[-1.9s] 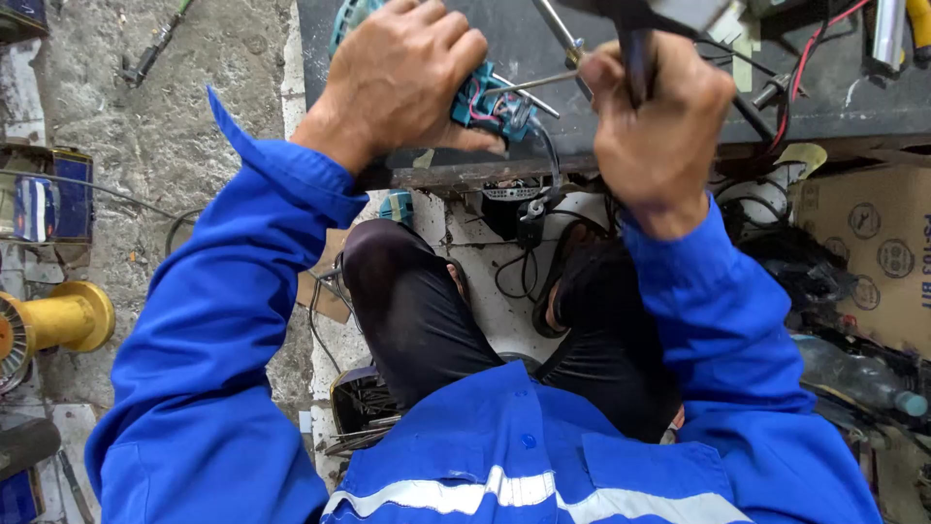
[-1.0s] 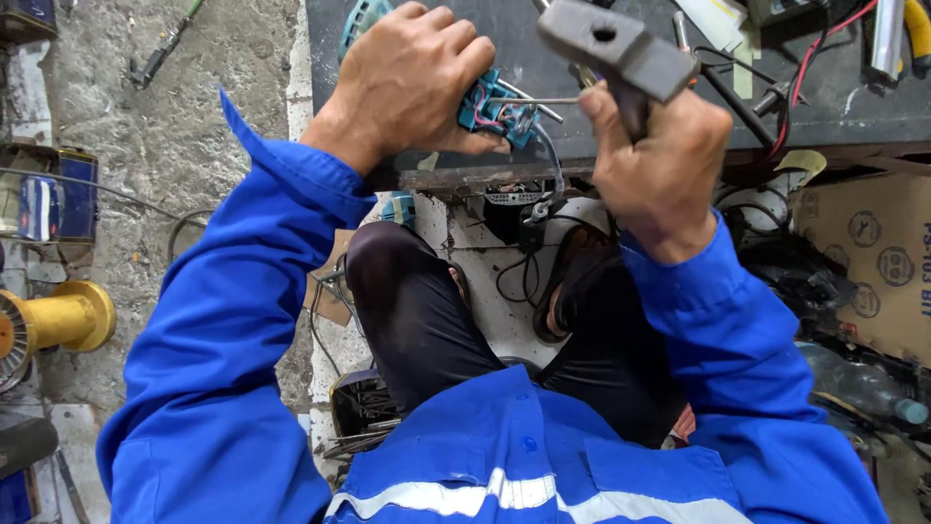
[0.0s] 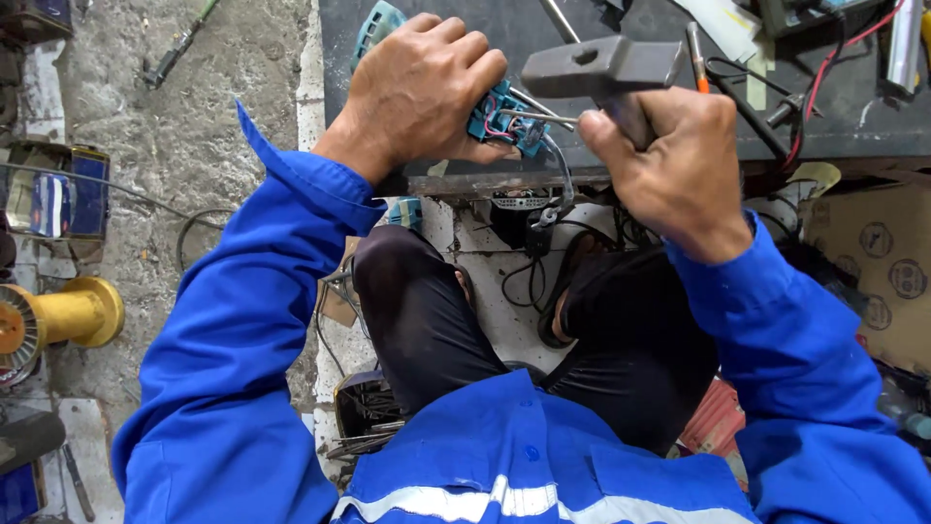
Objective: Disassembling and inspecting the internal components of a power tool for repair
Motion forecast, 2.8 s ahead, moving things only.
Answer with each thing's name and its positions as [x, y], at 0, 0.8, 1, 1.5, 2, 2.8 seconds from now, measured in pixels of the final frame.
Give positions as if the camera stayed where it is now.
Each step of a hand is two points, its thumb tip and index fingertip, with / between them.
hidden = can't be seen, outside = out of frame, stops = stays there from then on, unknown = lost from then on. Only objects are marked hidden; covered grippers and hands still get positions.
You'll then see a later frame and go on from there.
steel hammer: [618, 99] [635, 72] [629, 73] [636, 42] [602, 76] [566, 147]
long steel nail: [541, 116] [543, 106] [541, 108] [549, 91] [536, 90] [543, 109]
left hand: [529, 150]/[481, 76] [533, 163]/[481, 79] [528, 158]/[478, 74] [536, 152]/[483, 75] [537, 156]/[483, 68] [547, 142]/[483, 70]
right hand: [583, 112]/[653, 166] [598, 85]/[652, 142] [593, 99]/[622, 137] [591, 50]/[641, 101] [587, 85]/[628, 97] [564, 124]/[609, 145]

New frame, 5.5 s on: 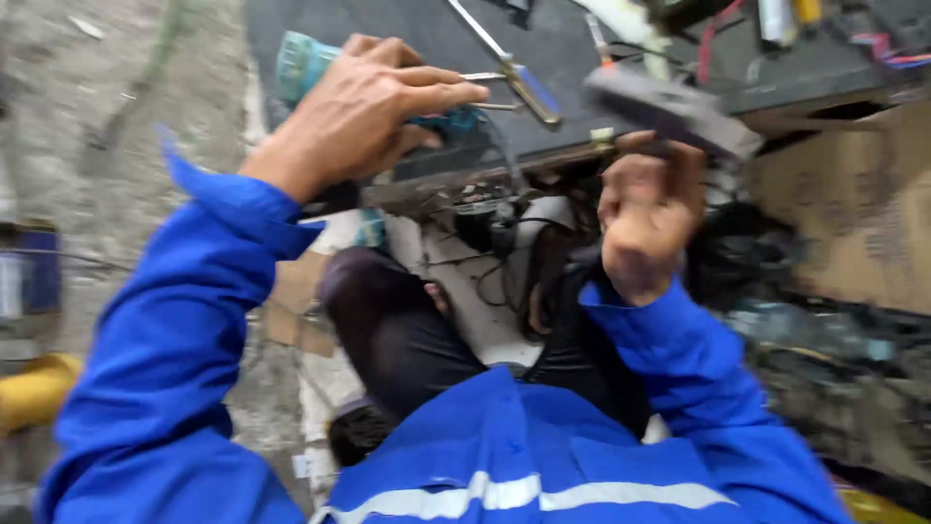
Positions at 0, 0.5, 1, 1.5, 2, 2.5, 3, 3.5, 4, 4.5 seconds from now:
teal power tool motor housing: [375, 90] [400, 95] [377, 93] [378, 105] [380, 106] [366, 139] [484, 297] [500, 290] [500, 288] [503, 282]
steel hammer: [663, 137] [595, 155] [568, 62] [553, 41] [548, 38] [611, 96] stops
long steel nail: [492, 106] [518, 96] [467, 98] [473, 97] [481, 95] hidden hidden hidden hidden hidden
left hand: [456, 152]/[499, 96] [453, 147]/[495, 83] [434, 145]/[438, 30] [471, 153]/[424, 88] [455, 166]/[422, 33] [316, 136]/[314, 143] [504, 344]/[414, 278] [493, 329]/[445, 267] [493, 329]/[436, 267] [498, 325]/[443, 256]
right hand: [659, 174]/[653, 159] [587, 173]/[589, 162] [503, 87]/[516, 88] [510, 54]/[539, 76] [541, 16]/[558, 24] [477, 151]/[483, 158] [504, 259]/[504, 230] [514, 247]/[513, 226] stops

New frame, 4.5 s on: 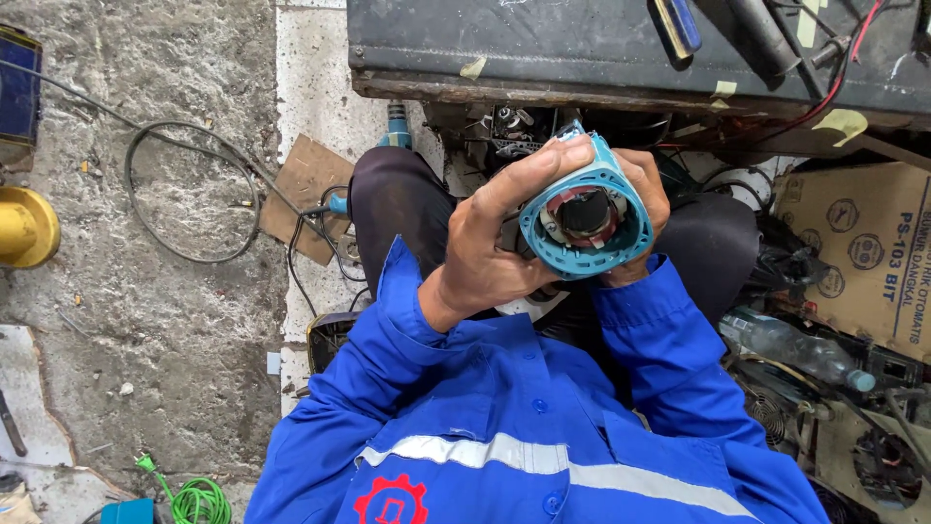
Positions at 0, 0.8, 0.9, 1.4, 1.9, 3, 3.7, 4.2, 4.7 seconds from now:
teal power tool motor housing: [585, 213] [587, 213] [588, 213] [583, 216] [586, 216] [496, 74] outside [508, 9] [509, 8]
long steel nail: hidden hidden hidden hidden hidden [585, 145] [582, 72] [590, 81] [601, 74]
left hand: [589, 254]/[557, 159] [587, 255]/[554, 158] [589, 256]/[554, 157] [587, 258]/[545, 162] [588, 260]/[552, 163] [493, 75]/[453, 15] outside [579, 126]/outside [574, 133]/[604, 12]
right hand: [585, 182]/[591, 157] [577, 184]/[587, 159] [576, 184]/[588, 160] [576, 187]/[589, 164] [571, 188]/[588, 165] [605, 159]/[607, 142] [635, 83]/[634, 69] [664, 96]/[637, 78] [665, 83]/[651, 62]

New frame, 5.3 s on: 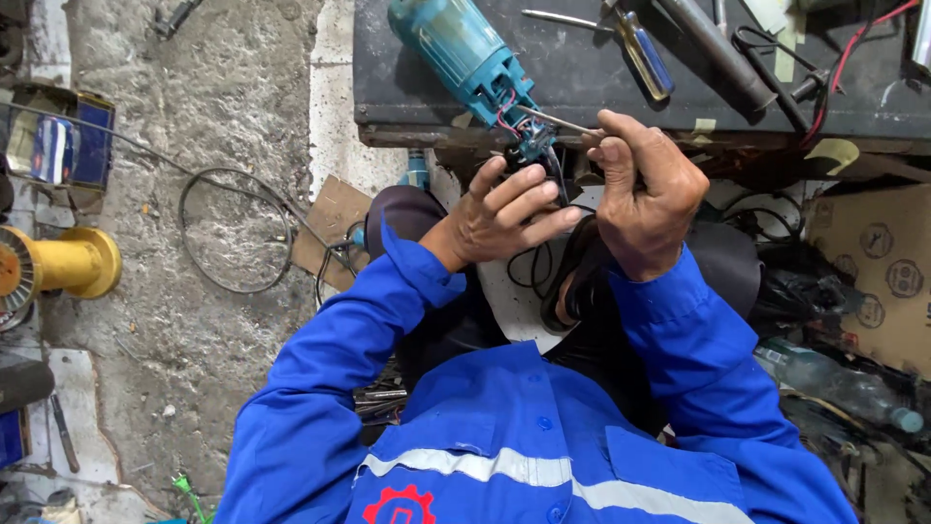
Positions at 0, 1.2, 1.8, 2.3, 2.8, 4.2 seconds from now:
teal power tool motor housing: [468, 58] [474, 70] [474, 76] [482, 78] [484, 78] [522, 35]
steel hammer: [708, 44] [702, 37] [771, 57] [692, 224] [663, 197] [770, 128]
long steel nail: [559, 122] [579, 125] [579, 125] [579, 125] [579, 125] [642, 66]
left hand: [564, 218]/[581, 215] [549, 73]/[538, 68] [596, 83]/[523, 90] [603, 69]/[525, 75] [552, 59]/[520, 79] [652, 69]/[632, 64]
right hand: [607, 139]/[598, 115] [678, 63]/[721, 41] [772, 80]/[747, 96] [672, 252]/[646, 239] [653, 233]/[647, 231] [755, 164]/[708, 176]

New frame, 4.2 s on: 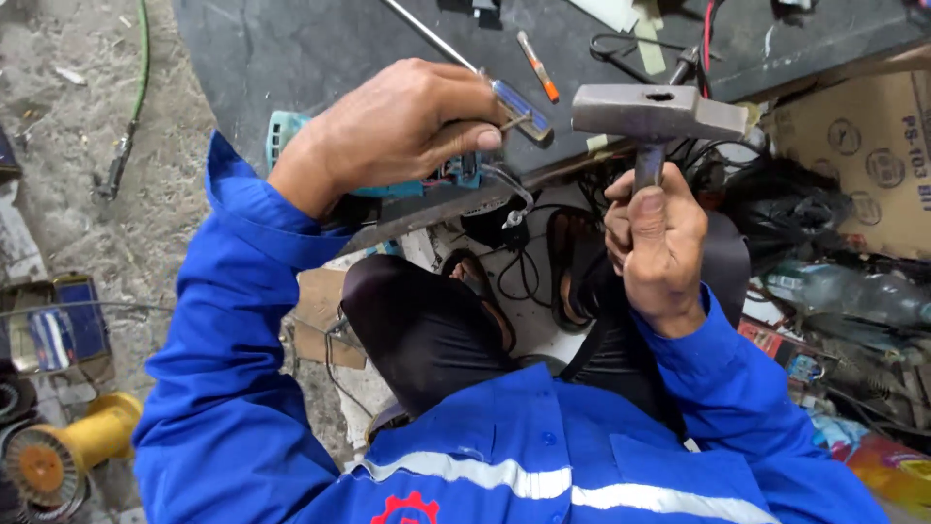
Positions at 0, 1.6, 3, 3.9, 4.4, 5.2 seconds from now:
teal power tool motor housing: [371, 157] [362, 164] [368, 163] [344, 168] [352, 158] [336, 160]
steel hammer: [652, 146] [673, 100] [699, 133] [854, 175] [885, 187] [533, 191]
long steel nail: [506, 127] [512, 147] [509, 140] [485, 140] [499, 149] [474, 144]
left hand: [506, 144]/[493, 134] [511, 167]/[486, 160] [527, 187]/[462, 155] [520, 184]/[453, 155] [517, 182]/[449, 151] [496, 173]/[432, 150]
right hand: [648, 190]/[617, 198] [680, 178]/[661, 188] [673, 186]/[666, 191] [794, 192]/[733, 174] [791, 241]/[721, 212] [574, 222]/[572, 242]

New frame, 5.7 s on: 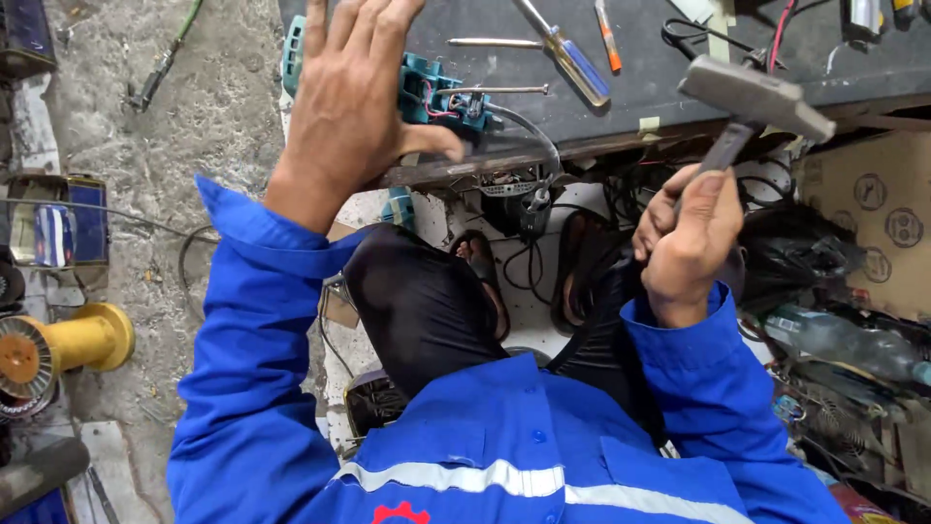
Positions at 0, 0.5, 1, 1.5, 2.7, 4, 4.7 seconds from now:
steel hammer: [735, 137] [671, 125] [600, 17] [576, 13] [576, 13] [576, 13] hidden
long steel nail: [493, 90] [493, 90] [493, 90] [474, 81] [475, 106] [486, 99] [477, 92]
left hand: [482, 154]/outside [474, 170]/[422, 46] [476, 169]/[407, 67] [486, 143]/[416, 70] [486, 157]/[420, 75] stops
right hand: [718, 176]/[679, 188] [654, 165]/[634, 177] [618, 53]/[631, 2] [536, 60]/[525, 71] [501, 109]/[554, 129] [530, 96]/[570, 95] [539, 74]/[562, 90]

